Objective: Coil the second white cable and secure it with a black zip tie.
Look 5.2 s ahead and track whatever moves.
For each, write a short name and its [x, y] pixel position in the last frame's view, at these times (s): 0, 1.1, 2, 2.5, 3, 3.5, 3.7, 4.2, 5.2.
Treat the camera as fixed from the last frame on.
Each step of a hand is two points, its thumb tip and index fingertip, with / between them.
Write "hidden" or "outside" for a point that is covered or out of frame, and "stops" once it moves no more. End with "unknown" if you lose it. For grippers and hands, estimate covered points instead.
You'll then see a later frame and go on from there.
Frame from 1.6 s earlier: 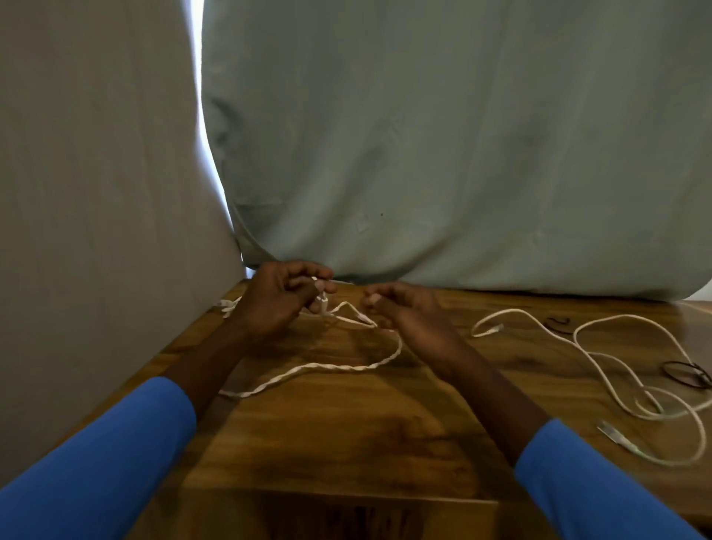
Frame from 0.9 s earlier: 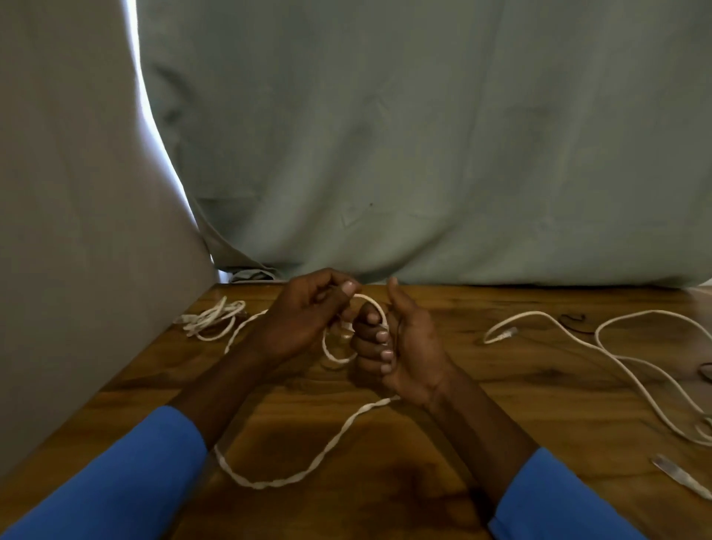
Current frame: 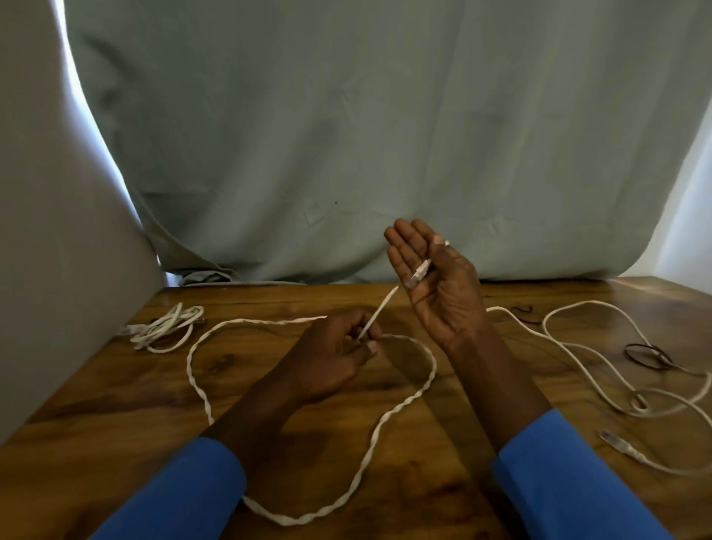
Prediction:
white twisted network cable: [384, 414] [306, 387] [424, 359] [381, 347] [363, 381] [337, 357] [326, 358] [327, 349] [374, 327]
left hand: [376, 340]/[384, 335] [322, 265]/[310, 288] [431, 372]/[424, 382] [375, 359]/[354, 378] [376, 332]/[383, 348] [326, 282]/[335, 300] [326, 285]/[333, 304] [336, 298]/[353, 315] [368, 354]/[378, 355]
right hand: [428, 236]/[406, 224] [356, 288]/[373, 326] [460, 251]/[442, 261] [434, 267]/[412, 267] [375, 290]/[347, 302] [353, 304]/[353, 331] [349, 300]/[358, 330] [349, 299]/[360, 326] [424, 268]/[426, 278]

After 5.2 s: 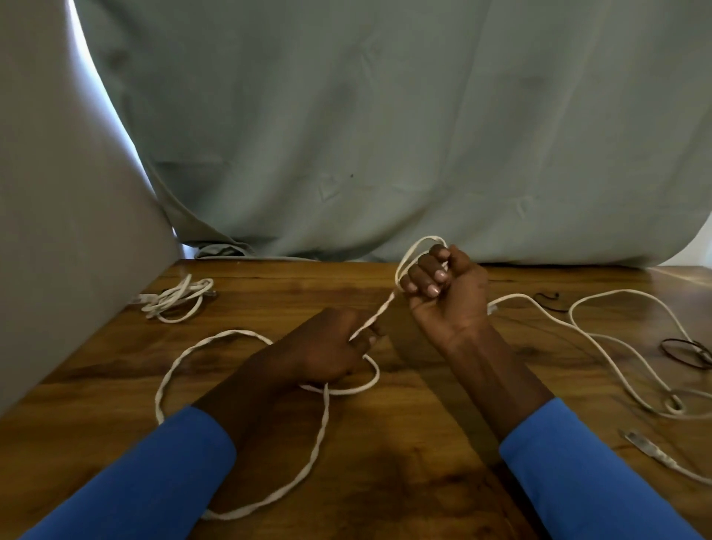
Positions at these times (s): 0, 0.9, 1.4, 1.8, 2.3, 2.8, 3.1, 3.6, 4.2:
white twisted network cable: [384, 306] [348, 300] [395, 267] [440, 292] [365, 278] [378, 282] [416, 281] [399, 274] [370, 296]
left hand: [377, 334]/[387, 335] [327, 245]/[325, 265] [369, 303]/[377, 308] [401, 349]/[392, 359] [349, 268]/[340, 269] [337, 283]/[351, 275] [377, 335]/[388, 333] [364, 312]/[370, 324] [332, 281]/[348, 267]
right hand: [441, 246]/[442, 256] [367, 263]/[376, 303] [434, 243]/[433, 253] [478, 242]/[470, 255] [364, 282]/[359, 315] [405, 248]/[405, 264] [445, 252]/[436, 264] [375, 277]/[373, 291] [385, 259]/[385, 282]

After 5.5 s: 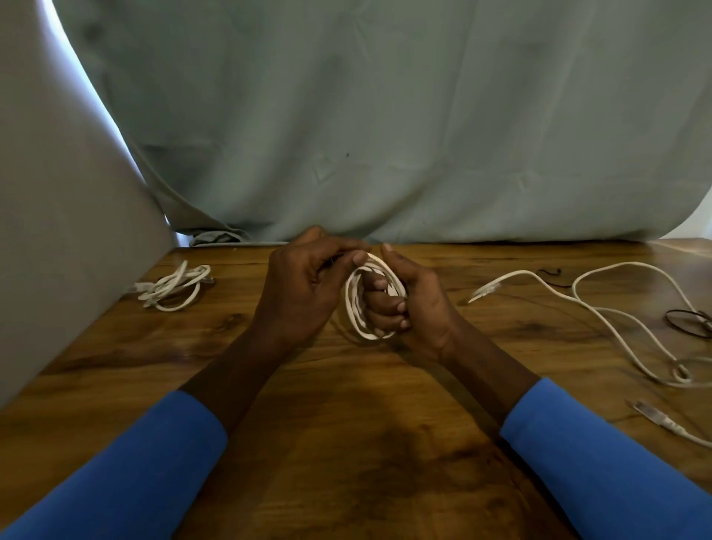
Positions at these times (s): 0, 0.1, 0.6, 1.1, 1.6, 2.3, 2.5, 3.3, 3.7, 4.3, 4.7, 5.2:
white twisted network cable: [370, 296] [371, 297] [373, 322] [380, 310] [379, 294] [508, 329] [517, 327] [507, 329] [486, 338] [399, 324] [393, 337] [382, 334]
black zip tie: [547, 276] [547, 276] [547, 276] [547, 276] [547, 276] [547, 276] [547, 276] [545, 194] [433, 295] [366, 336] [370, 314] [375, 290]
left hand: [356, 251]/[367, 245] [352, 251]/[362, 248] [370, 266]/[389, 270] [373, 265]/[381, 245] [371, 260]/[381, 247] [536, 236]/[538, 236] [548, 262]/[555, 257] [532, 220]/[531, 219] [417, 309]/[433, 295] [401, 352]/[399, 342] [387, 323]/[374, 319] [390, 316]/[384, 302]
right hand: [379, 246]/[381, 287] [379, 247]/[383, 289] [376, 267]/[396, 296] [385, 238]/[373, 282] [392, 236]/[372, 288] [532, 275]/[528, 328] [545, 273]/[524, 325] [530, 275]/[514, 326] [505, 279]/[500, 337] [421, 267]/[410, 313] [404, 276]/[402, 327] [396, 285]/[394, 328]

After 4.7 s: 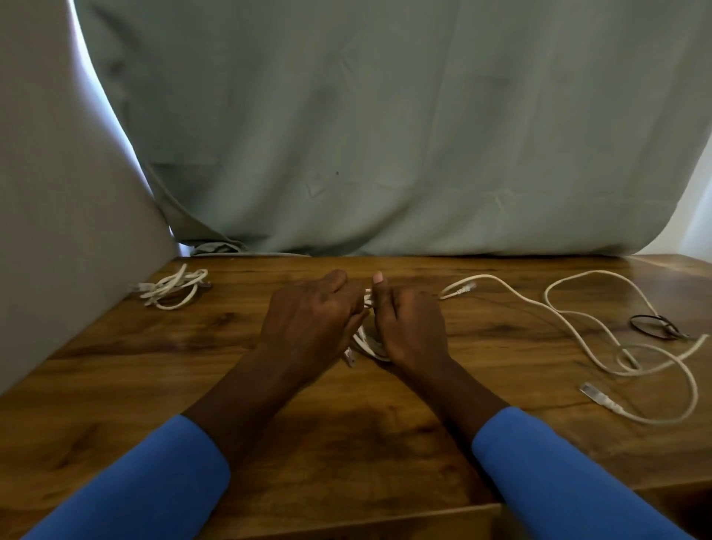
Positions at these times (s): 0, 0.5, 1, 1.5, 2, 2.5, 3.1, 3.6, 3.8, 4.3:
white twisted network cable: [368, 328] [357, 325] [365, 330] [347, 343] [345, 319] [347, 323] [337, 328] [342, 327] stops
black zip tie: [346, 305] [352, 286] [362, 284] [354, 276] [346, 268] [339, 290] [313, 299] [311, 310] stops
left hand: [363, 316]/[350, 310] [365, 309]/[361, 298] [366, 306]/[364, 304] [340, 290]/[343, 280] [348, 294]/[344, 280] [320, 260]/[327, 255] [309, 263]/[312, 274] [311, 273]/[316, 281] [313, 275]/[318, 283] [308, 275]/[320, 276]
right hand: [377, 273]/[379, 322] [369, 280]/[368, 319] [368, 282]/[358, 315] [342, 263]/[338, 291] [352, 264]/[341, 285] [349, 261]/[342, 282] [330, 269]/[322, 260] [333, 270]/[328, 262] stops

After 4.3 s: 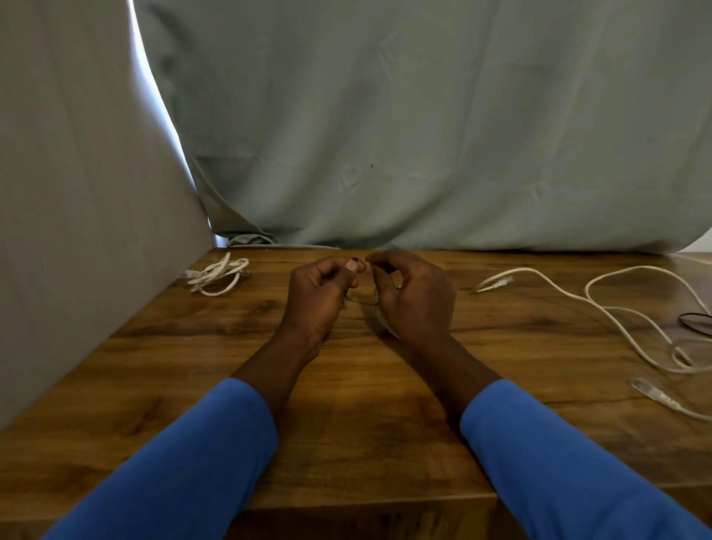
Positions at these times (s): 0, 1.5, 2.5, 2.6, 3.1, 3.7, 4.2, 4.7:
black zip tie: [356, 299] [359, 301] [354, 302] [352, 302] [352, 304] [354, 307] [360, 290] [354, 268]
left hand: [350, 264]/[361, 265] [352, 269]/[354, 269] [357, 269]/[357, 268] [356, 271]/[357, 269] [356, 271]/[357, 268] [353, 268]/[356, 268] [353, 261]/[354, 256] [327, 243]/[331, 240]
right hand: [377, 261]/[371, 253] [368, 262]/[366, 260] [369, 268]/[367, 267] [367, 269]/[366, 267] [363, 269]/[362, 267] [361, 264]/[366, 266] [364, 262]/[359, 268] [357, 270]/[357, 283]

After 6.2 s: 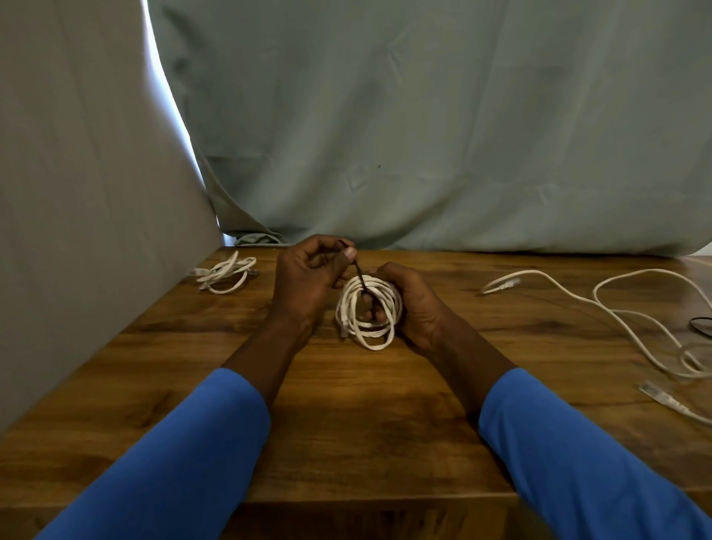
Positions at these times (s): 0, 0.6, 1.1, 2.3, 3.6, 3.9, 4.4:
black zip tie: [360, 276] [364, 272] [359, 268] [375, 276] [346, 276] [351, 285] [359, 285]
left hand: [351, 256]/[350, 250] [356, 258]/[357, 253] [345, 247]/[344, 246] [367, 270]/[369, 257] [364, 283]/[366, 257] [375, 296]/[371, 276] [373, 301]/[374, 283]
right hand: [366, 276]/[353, 282] [357, 267]/[354, 280] [361, 273]/[353, 282] [371, 265]/[370, 270] [373, 297]/[366, 285] [379, 285]/[376, 279] [384, 276]/[382, 267]

